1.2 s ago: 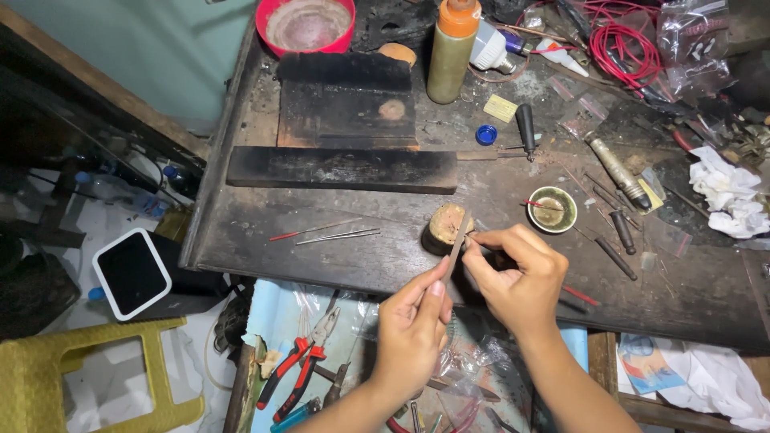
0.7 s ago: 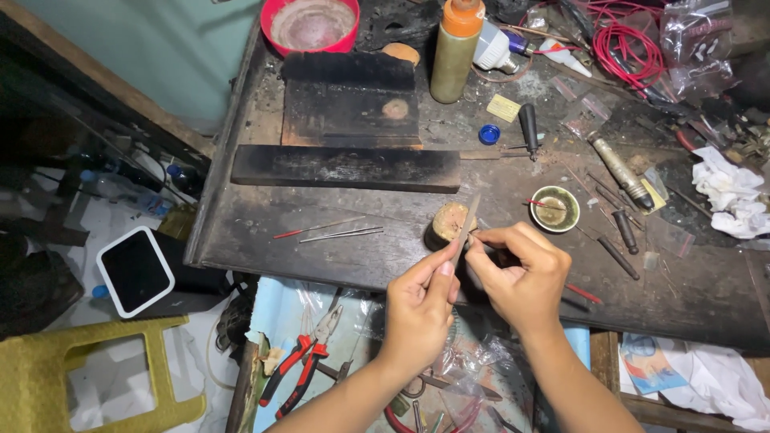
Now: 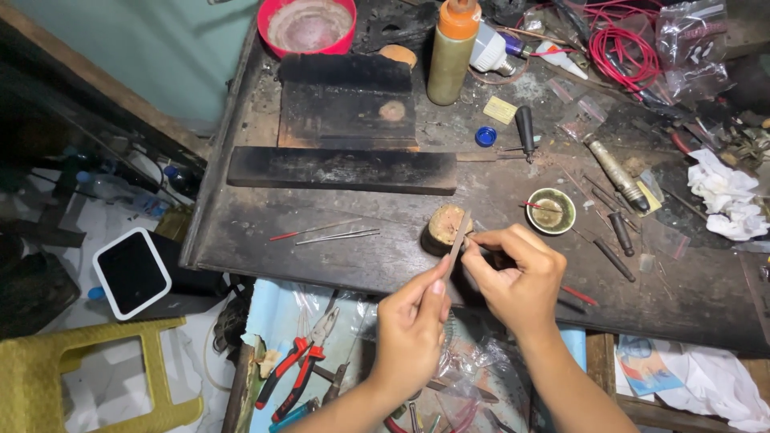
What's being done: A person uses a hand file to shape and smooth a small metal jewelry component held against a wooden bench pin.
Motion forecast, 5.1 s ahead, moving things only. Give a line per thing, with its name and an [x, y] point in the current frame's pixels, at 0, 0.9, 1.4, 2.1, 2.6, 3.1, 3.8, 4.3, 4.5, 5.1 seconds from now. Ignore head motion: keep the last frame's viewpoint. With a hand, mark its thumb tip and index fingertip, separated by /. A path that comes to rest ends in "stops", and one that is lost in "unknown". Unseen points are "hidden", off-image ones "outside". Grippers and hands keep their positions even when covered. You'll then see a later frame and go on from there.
flat metal hand file: [451, 262] [461, 242] [465, 232] [471, 236] [467, 232] [442, 239] [443, 280] [444, 277] [446, 277] [457, 249]
small metal jewelry piece: [466, 241] [468, 245] [484, 279] [485, 282] [482, 280] [488, 268] [464, 242] stops
left hand: [440, 284]/[450, 257] [451, 260]/[464, 237] [464, 293]/[473, 285] [470, 296]/[480, 289] [471, 293]/[476, 288] [446, 284]/[460, 272] [428, 308]/[439, 281] [429, 309]/[440, 283] [430, 308]/[441, 279] [446, 270]/[458, 245]
right hand: [476, 242]/[474, 247] [477, 246]/[475, 251] [476, 297]/[478, 294] [486, 301]/[491, 295] [489, 299]/[492, 288] [497, 271]/[494, 263] [471, 247]/[470, 249] [473, 244]/[472, 248] stops

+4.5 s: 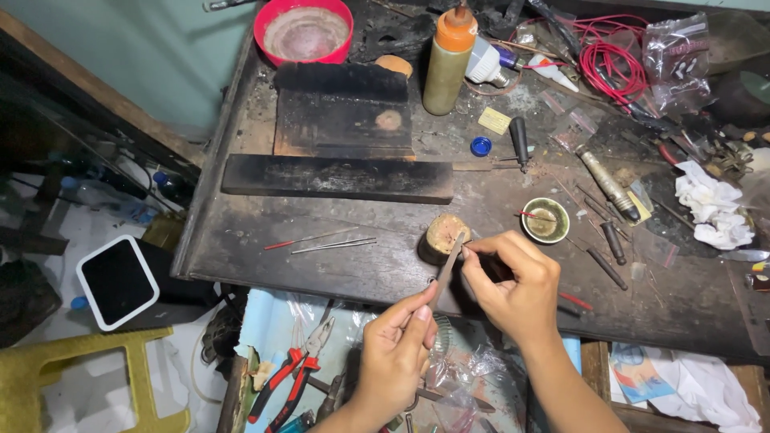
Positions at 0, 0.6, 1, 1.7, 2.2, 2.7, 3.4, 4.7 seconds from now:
flat metal hand file: [443, 283] [453, 255] [458, 245] [468, 229] [474, 235] [474, 237] [470, 237] [444, 323]
small metal jewelry piece: [462, 249] [464, 248] [464, 247] [475, 277] [481, 279] [480, 280] [478, 280] [484, 283]
left hand: [427, 314]/[437, 285] [443, 276]/[455, 251] [448, 262]/[460, 240] [464, 289]/[472, 279] [469, 295]/[475, 285] [472, 295]/[475, 285] [472, 292]/[475, 279] [422, 357]/[432, 358]
right hand: [471, 250]/[469, 254] [475, 251]/[472, 254] [475, 251]/[472, 254] [474, 289]/[476, 288] [478, 298]/[481, 292] [485, 297]/[483, 291] [488, 291]/[483, 288] [508, 271]/[500, 265]

